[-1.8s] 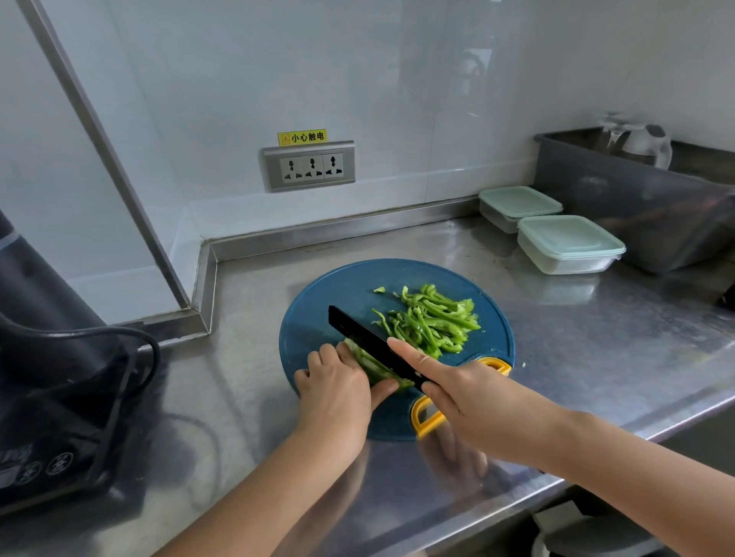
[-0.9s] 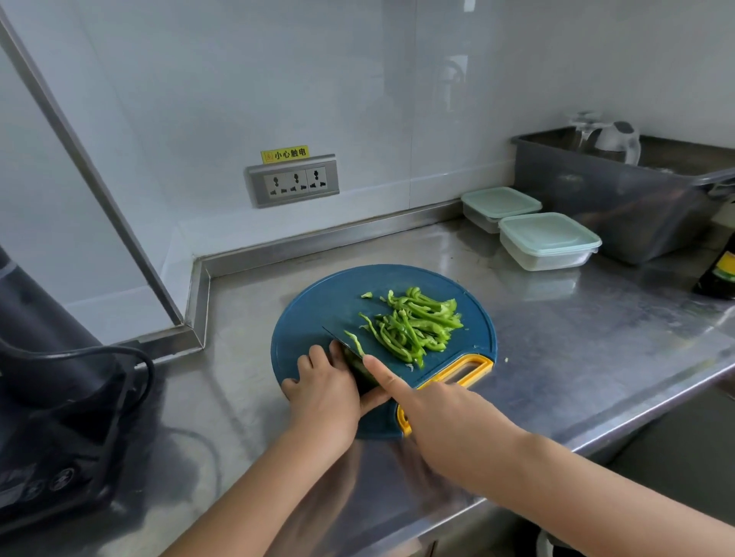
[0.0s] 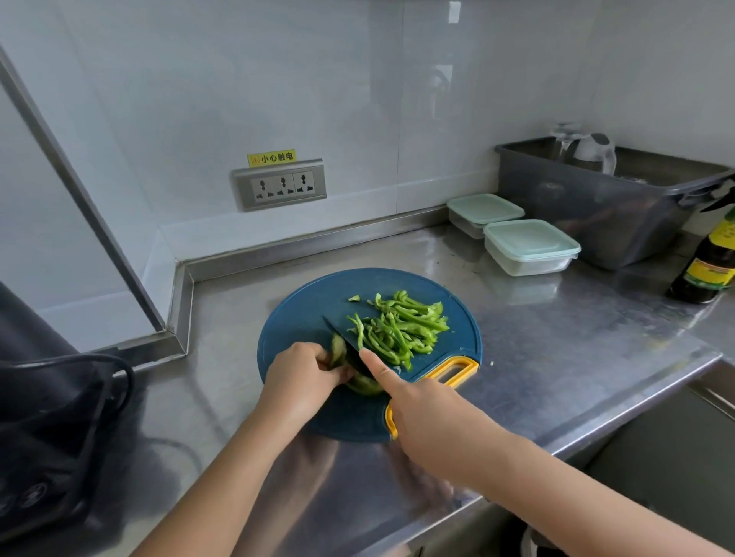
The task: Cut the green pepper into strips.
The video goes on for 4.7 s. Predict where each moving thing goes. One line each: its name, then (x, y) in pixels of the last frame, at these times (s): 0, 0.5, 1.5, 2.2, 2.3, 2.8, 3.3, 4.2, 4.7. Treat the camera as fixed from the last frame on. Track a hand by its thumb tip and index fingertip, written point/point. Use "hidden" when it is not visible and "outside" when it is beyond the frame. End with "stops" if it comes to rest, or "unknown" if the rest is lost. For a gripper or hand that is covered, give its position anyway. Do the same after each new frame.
black kitchen knife: (367, 362) (357, 356) (375, 364) (366, 373) (365, 373) (365, 374) (381, 384) (369, 378) (398, 358)
left hand: (354, 363)/(335, 372) (349, 369)/(335, 376) (365, 371)/(344, 340) (375, 375)/(341, 360) (374, 377)/(338, 363) (376, 380)/(343, 350) (377, 382)/(340, 349) (375, 382)/(343, 357) (379, 376)/(341, 337)
right hand: (403, 401)/(359, 335) (408, 395)/(360, 325) (383, 374)/(361, 326) (378, 390)/(356, 335) (378, 392)/(359, 336) (386, 398)/(355, 333) (398, 395)/(364, 342) (390, 408)/(360, 340) (405, 367)/(383, 315)

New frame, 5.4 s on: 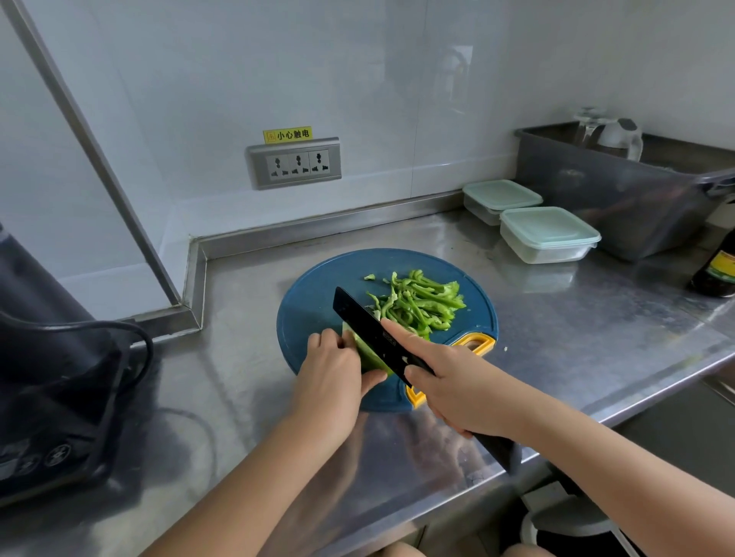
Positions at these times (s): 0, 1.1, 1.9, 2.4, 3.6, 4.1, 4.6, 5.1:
black kitchen knife: (390, 350) (384, 354) (371, 354) (400, 348) (385, 350) (383, 348) (358, 340) (382, 351)
green pepper: (366, 353) (361, 350) (361, 349) (364, 349) (358, 349) (358, 346) (346, 341) (352, 343)
left hand: (387, 353)/(356, 333) (386, 356)/(356, 335) (381, 355)/(348, 337) (382, 350)/(347, 329) (380, 355)/(351, 340) (379, 356)/(350, 349) (365, 352)/(348, 350) (372, 345)/(347, 349)
right hand: (404, 357)/(374, 310) (395, 370)/(364, 314) (395, 381)/(356, 314) (411, 356)/(380, 307) (399, 360)/(363, 310) (395, 361)/(357, 311) (371, 355)/(332, 301) (392, 362)/(353, 307)

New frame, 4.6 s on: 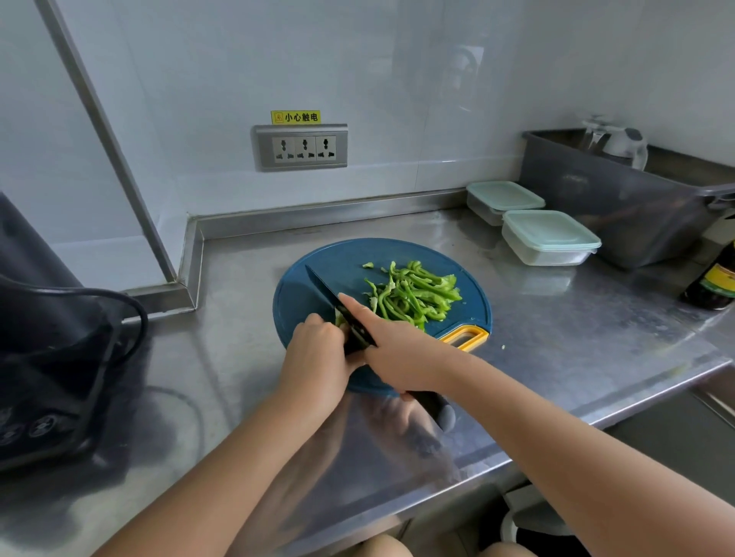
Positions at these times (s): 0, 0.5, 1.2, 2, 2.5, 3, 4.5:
black kitchen knife: (358, 328) (383, 340) (383, 337) (376, 340) (375, 341) (379, 339) (355, 329)
right hand: (371, 344)/(334, 288) (392, 352)/(356, 294) (395, 352)/(355, 293) (391, 355)/(354, 295) (386, 352)/(347, 295) (393, 353)/(351, 297) (365, 337)/(333, 278)

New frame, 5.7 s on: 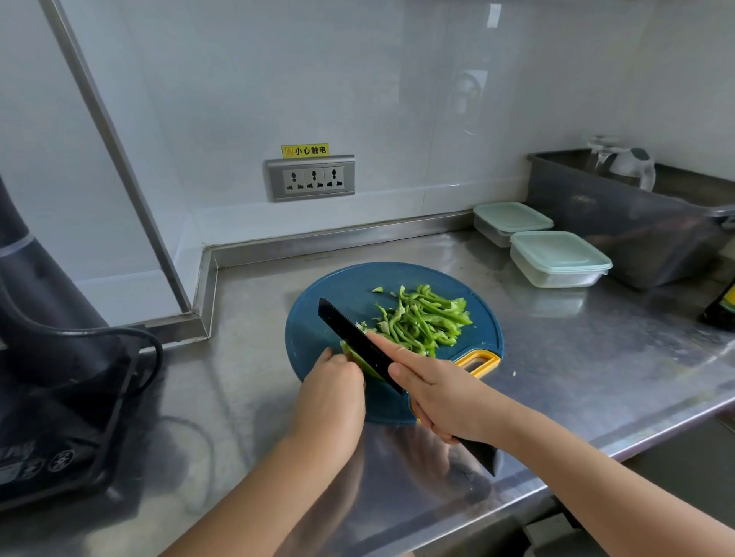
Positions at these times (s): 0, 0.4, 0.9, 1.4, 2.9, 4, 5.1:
black kitchen knife: (382, 364) (384, 367) (369, 358) (389, 371) (380, 366) (352, 357) (390, 354)
green pepper: (361, 362) (360, 363) (351, 359) (352, 358) (357, 361) (343, 357) (355, 363)
left hand: (357, 363)/(358, 363) (351, 384)/(357, 346) (351, 378)/(361, 348) (346, 386)/(362, 342) (337, 386)/(362, 344) (343, 398)/(363, 350) (341, 397)/(365, 342)
right hand: (388, 360)/(361, 326) (387, 361)/(359, 327) (374, 349)/(346, 320) (391, 362)/(364, 326) (388, 357)/(361, 324) (355, 352)/(334, 321) (395, 345)/(373, 313)

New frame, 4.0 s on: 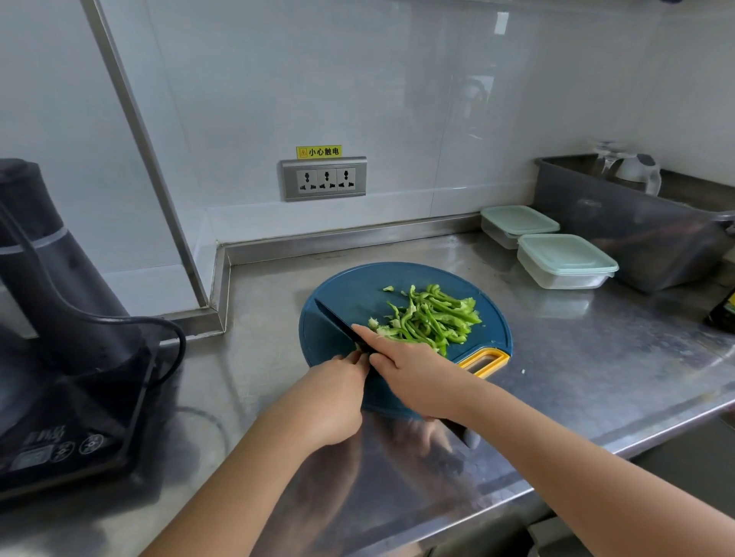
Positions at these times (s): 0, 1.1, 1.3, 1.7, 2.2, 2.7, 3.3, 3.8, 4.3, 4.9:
black kitchen knife: (367, 350) (404, 349) (406, 348) (396, 356) (390, 356) (380, 355) (373, 348) (407, 343) (430, 308) (434, 342)
green pepper: (359, 350) (371, 356) (372, 355) (372, 355) (362, 350) (363, 354) (361, 347) (366, 347) (425, 325) (425, 325)
left hand: (358, 390)/(377, 345) (356, 389)/(379, 337) (356, 389)/(377, 336) (358, 392)/(377, 336) (361, 392)/(380, 334) (361, 393)/(378, 337) (367, 391)/(379, 333) (370, 392)/(380, 332) (356, 336)/(372, 324) (445, 359)/(462, 338)
right hand: (371, 346)/(349, 316) (410, 339)/(388, 309) (412, 339)/(388, 308) (400, 344)/(375, 315) (394, 350)/(370, 318) (383, 349)/(357, 320) (379, 350)/(359, 317) (409, 335)/(391, 306) (436, 318)/(446, 319) (449, 359)/(477, 339)

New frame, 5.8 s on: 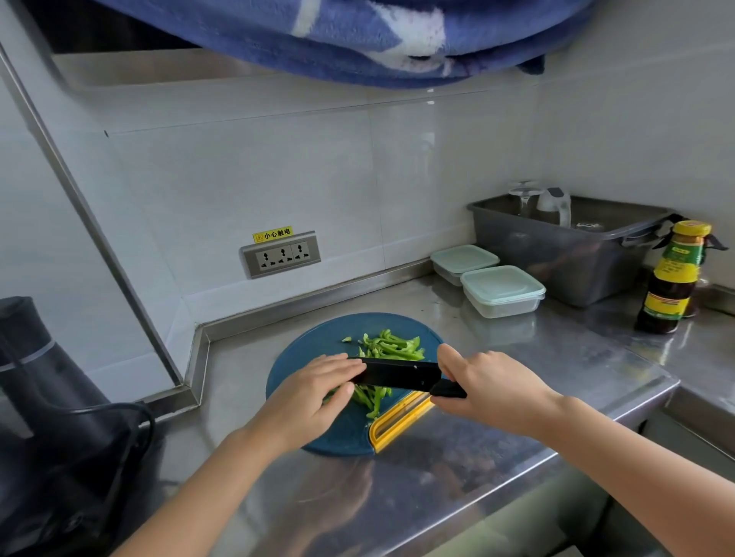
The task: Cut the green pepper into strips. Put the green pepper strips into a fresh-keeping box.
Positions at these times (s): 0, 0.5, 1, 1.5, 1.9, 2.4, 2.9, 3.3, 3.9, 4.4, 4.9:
black kitchen knife: (416, 377) (479, 365) (535, 359) (528, 361) stops
green pepper: (382, 358) (382, 358) (382, 358) (382, 358) (382, 358) (382, 358) (382, 358) (382, 358) (382, 358) (382, 358) (348, 374)
round blue cutting board with yellow handle: (354, 380) (354, 380) (354, 380) (354, 380) (354, 380) (354, 380) (354, 380) (354, 380) (354, 380) (354, 380) (335, 384)
clear plastic food box: (503, 299) (503, 299) (503, 299) (491, 297) (483, 289) (397, 306) (361, 319) (333, 329) (351, 345) (400, 327) (497, 384)
pale green box lid: (503, 284) (503, 284) (503, 284) (493, 282) (483, 274) (420, 295) (389, 311) (463, 312) (507, 312) (520, 321) (520, 321)
left hand: (354, 384)/(368, 362) (339, 356)/(344, 343) (375, 325)/(358, 306) (329, 347)/(315, 341) (325, 339)/(294, 326) (414, 311)/(387, 272) (381, 313)/(394, 299) (294, 309)/(351, 300) (315, 318)/(364, 319) (355, 323)/(380, 330) (288, 431)/(267, 414)
right hand: (432, 389)/(454, 372) (494, 383)/(520, 368) (553, 373)/(561, 355) (495, 310)/(497, 284) (497, 289)/(487, 283) (389, 272)/(397, 261) (408, 388)/(411, 340) (497, 307)/(492, 300) (532, 331)/(524, 327) (444, 332)/(433, 325) (535, 363)/(535, 368)

